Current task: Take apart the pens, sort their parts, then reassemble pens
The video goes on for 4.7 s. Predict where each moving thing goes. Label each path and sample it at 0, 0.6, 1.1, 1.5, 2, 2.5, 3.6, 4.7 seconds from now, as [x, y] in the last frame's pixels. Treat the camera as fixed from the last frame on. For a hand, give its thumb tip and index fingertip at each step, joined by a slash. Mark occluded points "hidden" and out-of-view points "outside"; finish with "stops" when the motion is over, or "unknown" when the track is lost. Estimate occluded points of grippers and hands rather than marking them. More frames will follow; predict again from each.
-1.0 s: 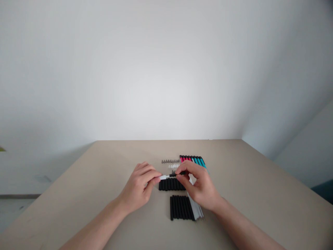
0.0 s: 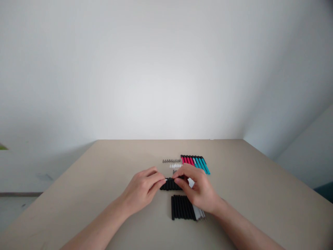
black pen barrel: [178, 177] [177, 178] [179, 180] [173, 190] [168, 206] [168, 208] [170, 208] [170, 208]
white ink refill: hidden hidden [157, 172] [158, 171] [158, 171] [158, 171] hidden [162, 177]
small metal spring: hidden hidden [161, 170] [161, 169] [161, 169] [162, 168] [166, 182] [178, 171]
left hand: [163, 180]/[164, 185] [162, 181]/[161, 190] [157, 174]/[153, 185] [158, 173]/[154, 184] [158, 173]/[153, 184] [159, 173]/[153, 184] [163, 184]/[157, 194] [160, 178]/[158, 188]
right hand: [178, 178]/[175, 180] [179, 178]/[175, 181] [178, 183]/[172, 183] [174, 193]/[167, 195] [175, 202]/[166, 211] [179, 209]/[166, 215] [170, 180]/[171, 185] [183, 170]/[178, 173]

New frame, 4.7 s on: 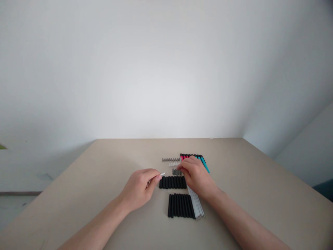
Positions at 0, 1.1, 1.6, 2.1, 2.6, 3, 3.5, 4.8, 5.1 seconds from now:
white ink refill: [161, 175] [158, 172] [158, 173] [163, 177] [169, 174] [177, 191] [206, 190] [201, 194] [201, 194]
left hand: [160, 176]/[157, 186] [156, 173]/[157, 180] [156, 174]/[158, 181] [160, 177]/[160, 186] [158, 173]/[158, 181] [162, 180]/[167, 176] [158, 175]/[163, 171] [158, 177]/[163, 174] [159, 178]/[163, 175]
right hand: [182, 168]/[178, 172] [182, 175]/[166, 167] [183, 174]/[168, 167] [168, 176]/[167, 177] [181, 174]/[180, 177] [178, 195]/[175, 191] [207, 192]/[209, 192] [208, 197]/[207, 197] [209, 199]/[207, 198]

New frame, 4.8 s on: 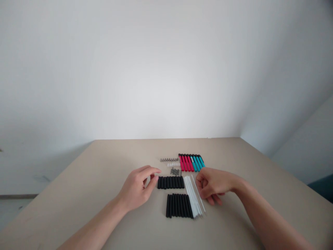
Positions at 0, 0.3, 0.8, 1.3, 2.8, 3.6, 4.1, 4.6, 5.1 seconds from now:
white pen barrel with black clip: hidden hidden hidden hidden hidden [161, 185] [179, 151] [162, 178] [158, 168]
left hand: [156, 177]/[161, 175] [156, 179]/[161, 176] [157, 178]/[162, 175] [157, 179]/[162, 176] [156, 180]/[162, 176] [158, 196]/[163, 165] [154, 177]/[154, 159] [160, 183]/[167, 174] [155, 176]/[163, 167]
right hand: [205, 196]/[205, 196] [206, 198]/[204, 197] [207, 198]/[203, 196] [207, 199]/[202, 194] [206, 199]/[201, 193] [164, 186]/[161, 186] [186, 157]/[184, 161] [170, 172]/[173, 176] [184, 165]/[185, 159]

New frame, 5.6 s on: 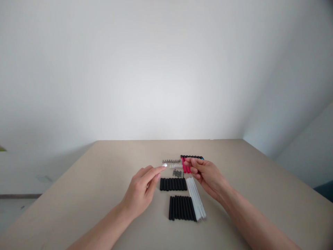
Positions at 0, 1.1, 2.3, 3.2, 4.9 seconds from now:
white pen barrel with black clip: [163, 167] [150, 166] [153, 168] [210, 158] [209, 166]
small white click cam: [187, 162] hidden hidden [168, 167] [168, 167]
left hand: [158, 176]/[165, 169] [151, 168]/[154, 159] [152, 170]/[153, 161] [154, 171]/[154, 162] [153, 170]/[156, 165]
right hand: [188, 161]/[186, 161] [166, 159]/[162, 162] [164, 158]/[155, 155] [218, 160]/[216, 162] [213, 164]/[210, 164]

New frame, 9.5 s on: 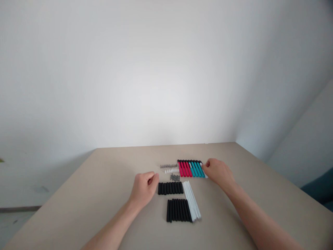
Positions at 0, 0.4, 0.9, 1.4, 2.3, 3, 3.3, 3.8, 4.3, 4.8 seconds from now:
white pen barrel with black clip: [203, 169] [203, 169] [203, 169] [203, 169] [203, 169] [203, 169] [203, 169] [185, 163] [160, 175] [159, 173]
left hand: [157, 175]/[147, 185] [156, 175]/[146, 187] [156, 175]/[147, 186] [157, 174]/[147, 185] [157, 174]/[148, 185] [155, 172]/[147, 184] [154, 172]/[147, 185] [164, 177]/[165, 166] [157, 178]/[161, 179] [160, 173]/[160, 177]
right hand: [204, 165]/[207, 169] [204, 166]/[206, 170] [203, 167]/[206, 170] [205, 167]/[207, 171] [210, 167]/[212, 169] [207, 169]/[208, 172] [208, 171]/[208, 172] [192, 168]/[192, 170] [186, 165]/[182, 167] [183, 168]/[180, 168]

